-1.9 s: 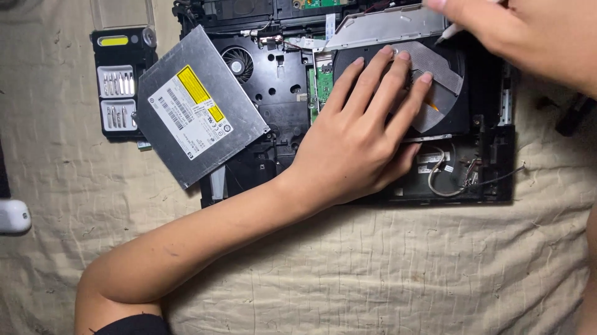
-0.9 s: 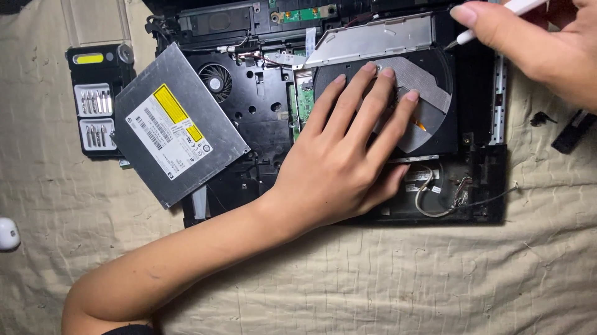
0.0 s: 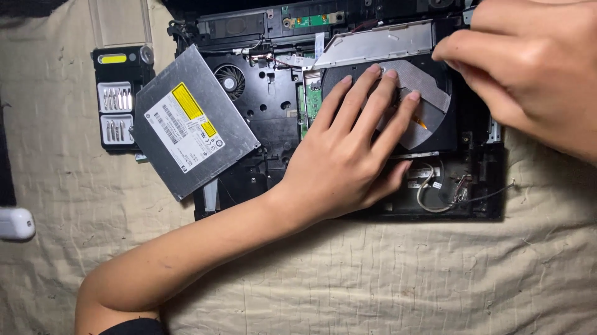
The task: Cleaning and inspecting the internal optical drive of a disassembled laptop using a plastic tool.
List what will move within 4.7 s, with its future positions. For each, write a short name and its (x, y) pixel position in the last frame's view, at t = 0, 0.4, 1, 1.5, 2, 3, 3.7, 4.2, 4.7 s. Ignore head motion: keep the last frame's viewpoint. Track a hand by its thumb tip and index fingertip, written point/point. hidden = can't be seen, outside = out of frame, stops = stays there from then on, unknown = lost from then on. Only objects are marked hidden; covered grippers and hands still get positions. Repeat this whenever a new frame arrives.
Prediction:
white precision screwdriver: (494, 57) (482, 47) (507, 22) (509, 23) (496, 20) hidden hidden (503, 132) (506, 113)
left hand: (412, 161)/(415, 96) (407, 158)/(412, 96) (405, 159)/(416, 96) (406, 161)/(417, 99) (406, 162)/(416, 99) (407, 156)/(415, 118) (407, 156)/(414, 119) (406, 157)/(416, 118) (403, 152)/(413, 112)
right hand: (446, 58)/(440, 56) (437, 36)/(448, 45) (454, 23)/(459, 16) (461, 26)/outside (464, 30)/(456, 8) (438, 135)/(444, 119) (440, 131)/(421, 113) (448, 117)/(461, 137) (466, 96)/(465, 109)

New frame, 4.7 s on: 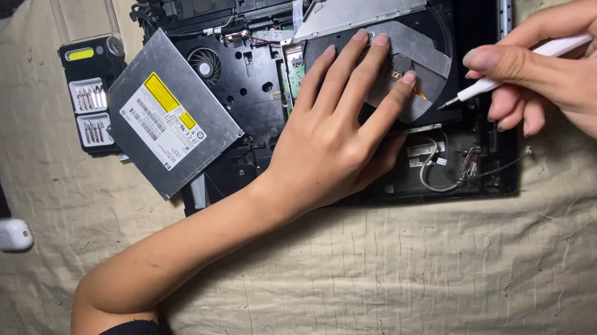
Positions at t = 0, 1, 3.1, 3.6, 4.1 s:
white precision screwdriver: (518, 69) (517, 82) (506, 98) (504, 95) (502, 93)
left hand: (402, 125)/(409, 78) (400, 119)/(406, 76) (399, 110)/(406, 71) (402, 112)/(407, 68) (405, 125)/(405, 76)
right hand: (470, 55)/(470, 70) (469, 79)/(475, 89) (453, 105)/(447, 71) unknown

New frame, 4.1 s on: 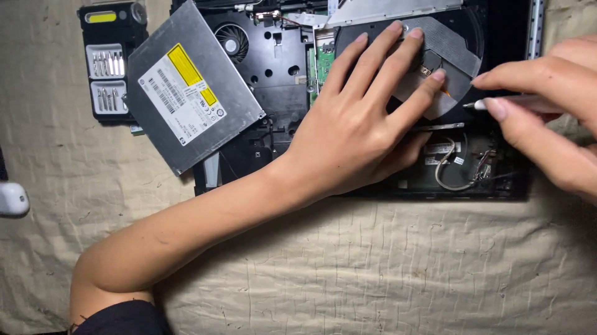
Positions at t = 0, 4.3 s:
white precision screwdriver: (529, 103) outside
silver optical drive cover with yellow and white label: (190, 89) (276, 98)
left hand: (429, 126)/(438, 77) (136, 107)/(132, 60)
right hand: (492, 109)/(473, 81) (506, 162)/(454, 107)

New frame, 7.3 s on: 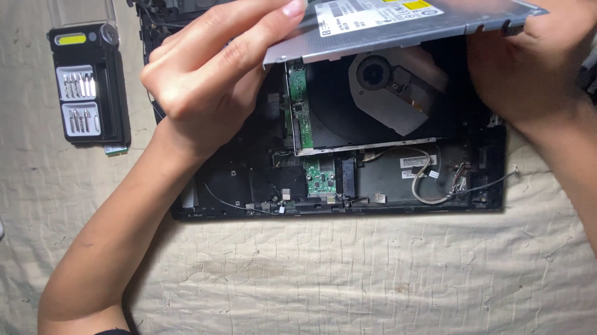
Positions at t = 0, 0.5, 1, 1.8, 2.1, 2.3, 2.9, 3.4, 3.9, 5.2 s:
silver optical drive cover with yellow and white label: (396, 20) (392, 25) (394, 22) (385, 31) (388, 31) (386, 31) (391, 29) (393, 33) (395, 32) (401, 30)
left hand: (257, 14)/(295, 14) (272, 31)/(287, 16) (262, 37)/(285, 18) (263, 74)/(293, 28) (261, 81)/(296, 26) (259, 40)/(295, 28) (249, 38)/(297, 26) (254, 50)/(298, 25) (258, 55)/(292, 22) (271, 58)/(289, 11)

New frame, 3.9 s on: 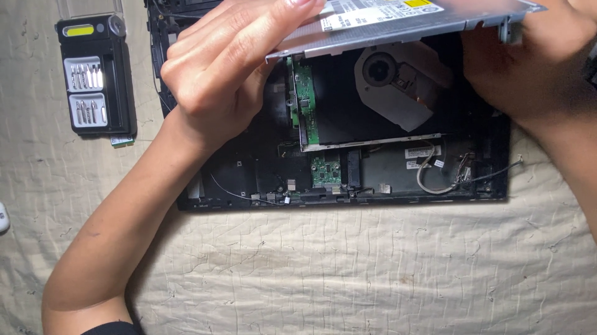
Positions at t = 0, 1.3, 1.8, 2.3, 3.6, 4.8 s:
silver optical drive cover with yellow and white label: (399, 20) (405, 17) (412, 23) (400, 18) (395, 56) (390, 58)
left hand: (266, 37)/(299, 4) (279, 41)/outside (274, 56)/(307, 4) (427, 68)/(407, 41) (408, 153)/(445, 5) (435, 137)/(445, 19)
right hand: outside/(453, 6) outside/(453, 2) (474, 6)/(467, 13) (492, 6)/(448, 17) (409, 157)/(508, 30) (421, 132)/(427, 83)

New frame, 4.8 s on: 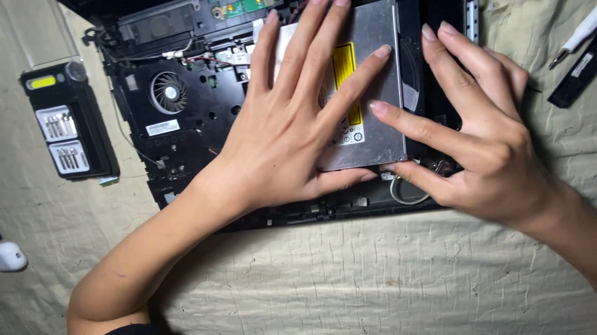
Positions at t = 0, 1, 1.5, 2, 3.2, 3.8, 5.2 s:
silver optical drive cover with yellow and white label: (338, 91) (324, 100) (321, 113) (332, 138) (329, 159) (323, 146) (331, 148)
optical drive body with black disc tray: (354, 93) (345, 91) (356, 94) (368, 97) (368, 121) (358, 109) (357, 113)
left hand: (382, 176)/(386, 50) (269, 167)/(286, 138) (279, 166)/(285, 143) (270, 201)/(282, 177) (252, 270)/(287, 211) (242, 213)/(248, 150) (245, 163)/(259, 147)
right hand: (383, 154)/(379, 111) (375, 152)/(372, 104) (380, 160)/(372, 106) (409, 164)/(402, 102) (418, 150)/(412, 113) (419, 170)/(402, 118) (422, 179)/(402, 127)

